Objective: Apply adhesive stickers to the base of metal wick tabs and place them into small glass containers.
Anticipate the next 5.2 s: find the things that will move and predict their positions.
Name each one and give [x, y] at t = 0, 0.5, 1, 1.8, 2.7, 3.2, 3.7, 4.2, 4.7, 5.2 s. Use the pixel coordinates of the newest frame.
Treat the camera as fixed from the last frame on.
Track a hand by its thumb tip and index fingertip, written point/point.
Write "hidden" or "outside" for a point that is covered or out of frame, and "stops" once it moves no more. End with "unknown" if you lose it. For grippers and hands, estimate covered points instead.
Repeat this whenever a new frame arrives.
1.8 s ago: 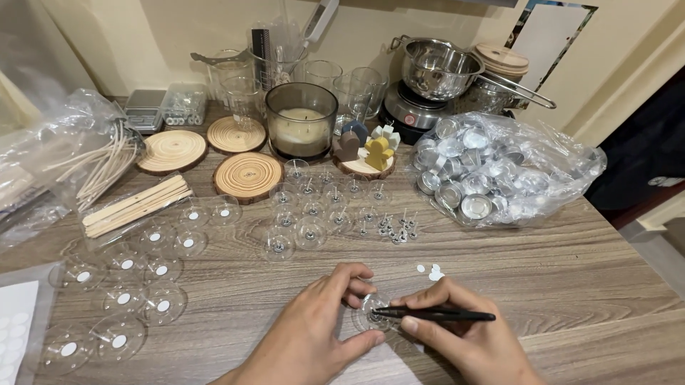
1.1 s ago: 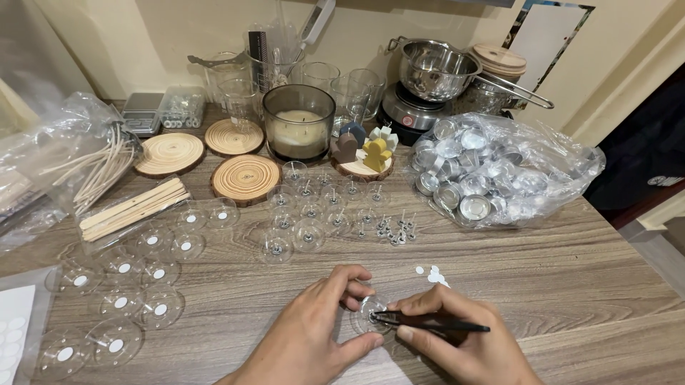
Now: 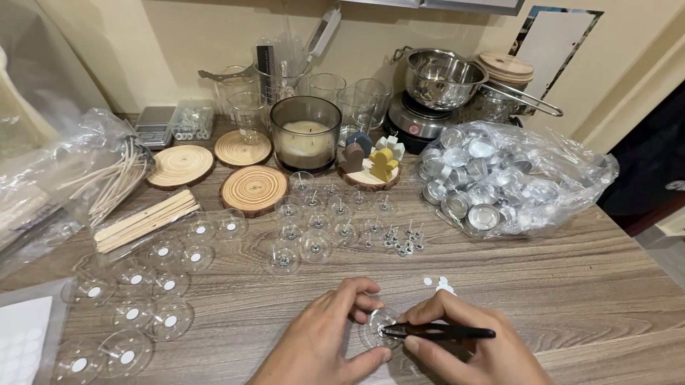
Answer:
black tweezers: [439, 332] [505, 298] [495, 301] [456, 302] [435, 337] [433, 338] [433, 337] [445, 325] [502, 274] [477, 254]
clear tealight cup: [380, 329] [321, 281] [264, 234] stops
clear tealight cup: [231, 225] [230, 227] [229, 229] [380, 340] stops
wick with metal tab: [382, 330] [322, 282] [265, 235] stops
white round sticker backing: [231, 227] [230, 228] [229, 230] [381, 341] [381, 339] [382, 340] [380, 339] [387, 331] [450, 293] hidden
left hand: [386, 357]/[373, 288] [262, 248]/[260, 173] [243, 255]/[237, 176] [381, 373]/[373, 320] [384, 372]/[376, 318] [385, 373]/[377, 318] [384, 372]/[377, 314] [383, 373]/[377, 314] [385, 367]/[374, 315] [382, 365]/[372, 316]
right hand: [408, 343]/[417, 329] [473, 303]/[476, 285] [457, 303]/[466, 287] [439, 322]/[429, 303] [411, 360]/[405, 336] [412, 359]/[406, 336] [412, 360]/[405, 337] [420, 347]/[417, 327] [481, 291]/[479, 275] [451, 267]/[457, 256]

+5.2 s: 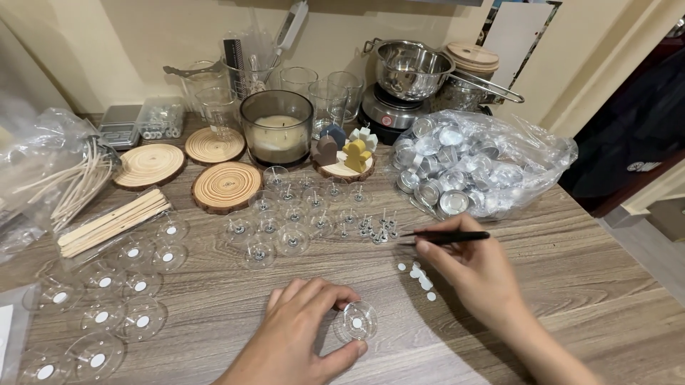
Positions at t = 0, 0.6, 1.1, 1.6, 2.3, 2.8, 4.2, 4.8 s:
black tweezers: [446, 235] [454, 257] [412, 318] [410, 328] [415, 322] [414, 323] [483, 266] [468, 263]
clear tealight cup: [356, 322] [359, 321] [357, 325] [357, 323] [357, 322] [357, 323] [283, 244] [270, 252]
clear tealight cup: [168, 257] [168, 257] [168, 257] [168, 257] [168, 257] [168, 257] [168, 257] [158, 272]
wick with metal tab: [393, 235] [394, 259] [354, 322] [354, 323] [358, 323] [359, 324] hidden [270, 254]
white round sticker backing: [168, 257] [168, 257] [168, 257] [168, 257] [168, 257] [168, 257] [168, 257] [264, 295]
left hand: [359, 349]/[350, 303] [363, 348]/[351, 302] [361, 356]/[350, 305] [360, 355]/[351, 303] [360, 353]/[351, 302] [361, 352]/[353, 302] [311, 278]/[308, 249] [174, 275]/[147, 245]
right hand: [422, 250]/[428, 239] [424, 272]/[433, 263] [392, 331]/[397, 319] [386, 342]/[388, 327] [390, 337]/[391, 323] [388, 340]/[388, 326] [453, 274]/[460, 256] [444, 271]/[448, 253]

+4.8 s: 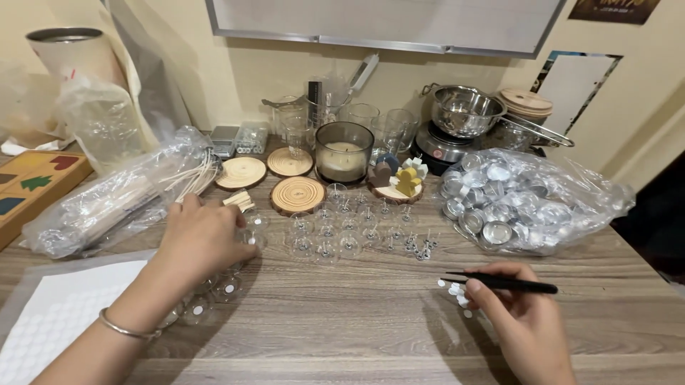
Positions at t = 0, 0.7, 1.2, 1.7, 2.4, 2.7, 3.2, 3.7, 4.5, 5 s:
black tweezers: [500, 282] [462, 330] [447, 343] [444, 344] [447, 339] [442, 341] [489, 309] [511, 290] [510, 271] [474, 261]
clear tealight cup: [247, 246] [396, 328] [393, 325] [393, 325] [392, 323] [393, 324] [392, 326] [394, 310] [390, 308] [386, 302]
white round sticker backing: [323, 277] [398, 328] [396, 325] [396, 326] [394, 324] [395, 326] [432, 294] [460, 288] [457, 289] hidden
left hand: [254, 252]/[238, 227] [392, 358]/[387, 314] [396, 353]/[390, 311] [396, 354]/[388, 311] [395, 354]/[388, 312] [396, 356]/[388, 313] [394, 355]/[386, 312] [391, 337]/[388, 295] [389, 335]/[388, 291] [387, 327]/[384, 284]
right hand: [476, 286]/[481, 273] [441, 346]/[438, 322] [422, 353]/[425, 338] [420, 352]/[421, 338] [423, 348]/[423, 334] [419, 353]/[420, 335] [462, 316]/[462, 307] [486, 299]/[490, 286] [494, 271]/[490, 270] [454, 270]/[457, 263]

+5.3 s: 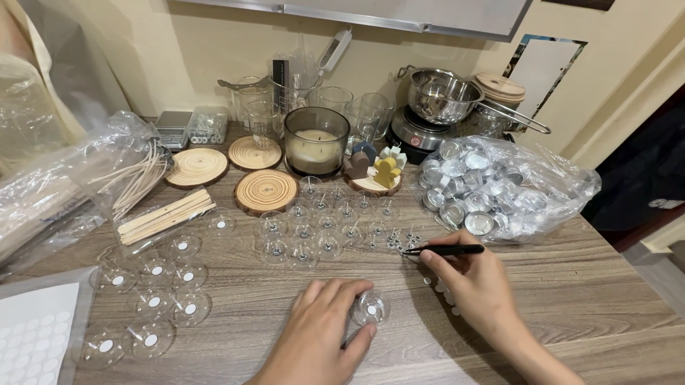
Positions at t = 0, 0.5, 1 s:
black tweezers: [443, 250] [445, 288] [431, 312]
wick with metal tab: [405, 252] [383, 292] [376, 313]
right hand: [426, 258]/[432, 251] [425, 301]/[427, 290] [413, 322]/[415, 309]

